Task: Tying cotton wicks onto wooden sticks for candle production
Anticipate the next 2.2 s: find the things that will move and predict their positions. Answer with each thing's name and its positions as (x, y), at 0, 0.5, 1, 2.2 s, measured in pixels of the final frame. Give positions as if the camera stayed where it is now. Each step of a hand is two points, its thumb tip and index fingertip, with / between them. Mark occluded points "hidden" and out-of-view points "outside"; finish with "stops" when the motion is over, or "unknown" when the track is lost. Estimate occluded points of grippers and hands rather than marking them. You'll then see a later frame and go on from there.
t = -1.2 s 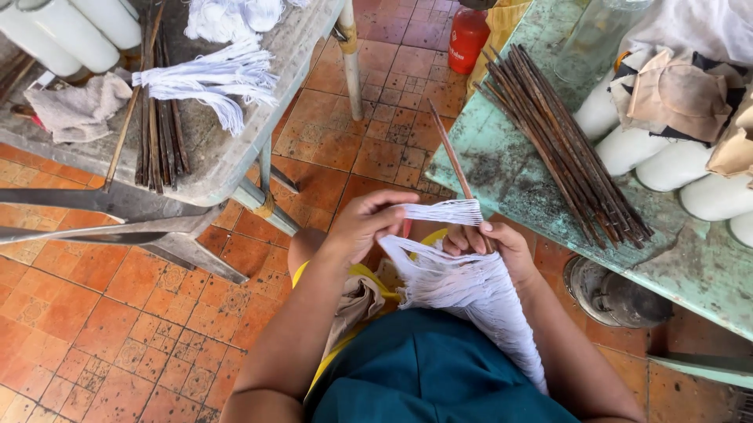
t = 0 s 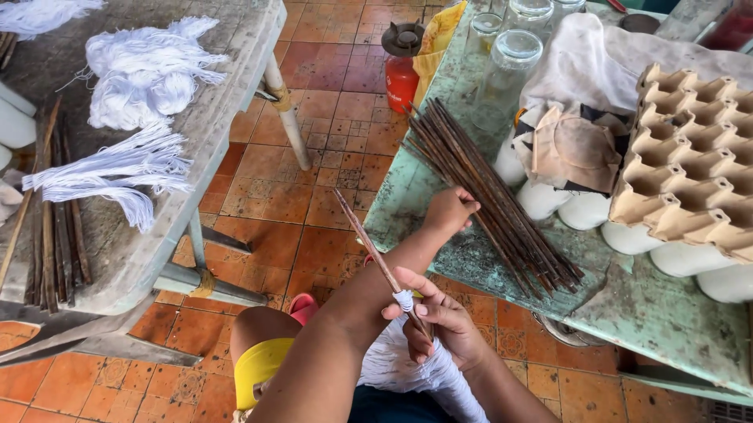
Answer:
reddish wooden stick: (384, 267) (378, 262) (370, 268) (363, 270)
bundle of white cotton wicks: (414, 364) (410, 361) (393, 375) (383, 387)
thin brown wooden stick: hidden (446, 207) (191, 185) (288, 278)
left hand: (478, 204)/(474, 206) (440, 194)/(426, 179) (194, 183)/(174, 179) (287, 266)/(276, 255)
right hand: (417, 311)/(397, 271) (413, 306)/(390, 273) (406, 314)/(365, 283) (417, 317)/(367, 275)

